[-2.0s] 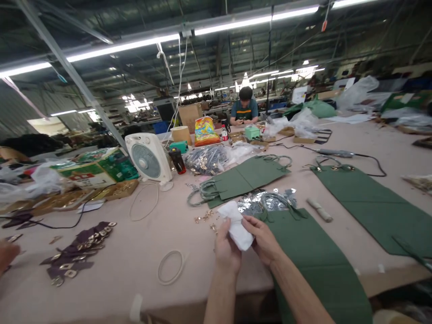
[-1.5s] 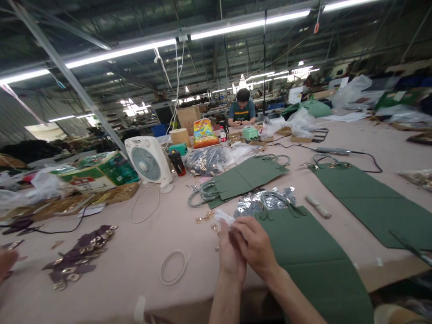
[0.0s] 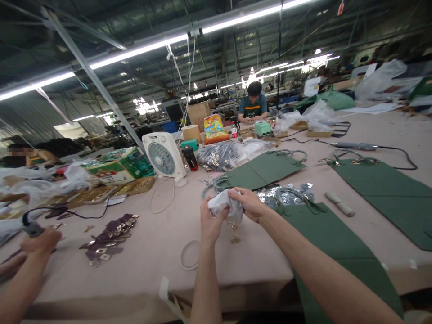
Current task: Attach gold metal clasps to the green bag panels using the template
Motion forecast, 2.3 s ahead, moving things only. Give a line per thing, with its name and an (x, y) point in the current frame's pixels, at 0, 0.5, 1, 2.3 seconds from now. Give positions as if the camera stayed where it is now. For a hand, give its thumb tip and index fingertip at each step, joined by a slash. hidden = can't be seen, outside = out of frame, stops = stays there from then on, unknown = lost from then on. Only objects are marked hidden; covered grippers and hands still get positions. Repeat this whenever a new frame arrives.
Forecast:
white tissue paper wrapper: (225, 204) (226, 212) (224, 205) (159, 192)
left hand: (224, 208)/(213, 198) (217, 205)/(216, 205) (206, 202)/(205, 199) (152, 191)/(159, 186)
right hand: (228, 190)/(228, 195) (240, 210)/(234, 207) (241, 192)/(240, 192) (221, 193)/(220, 195)

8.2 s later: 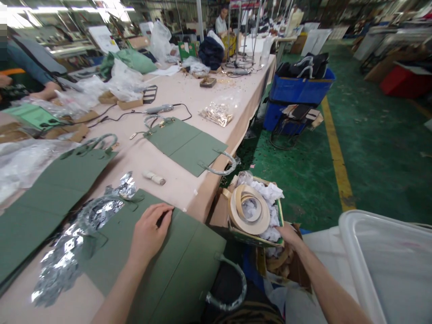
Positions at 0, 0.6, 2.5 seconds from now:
left hand: (170, 213)/(173, 211) (169, 214)/(172, 212) (190, 198)/(194, 195)

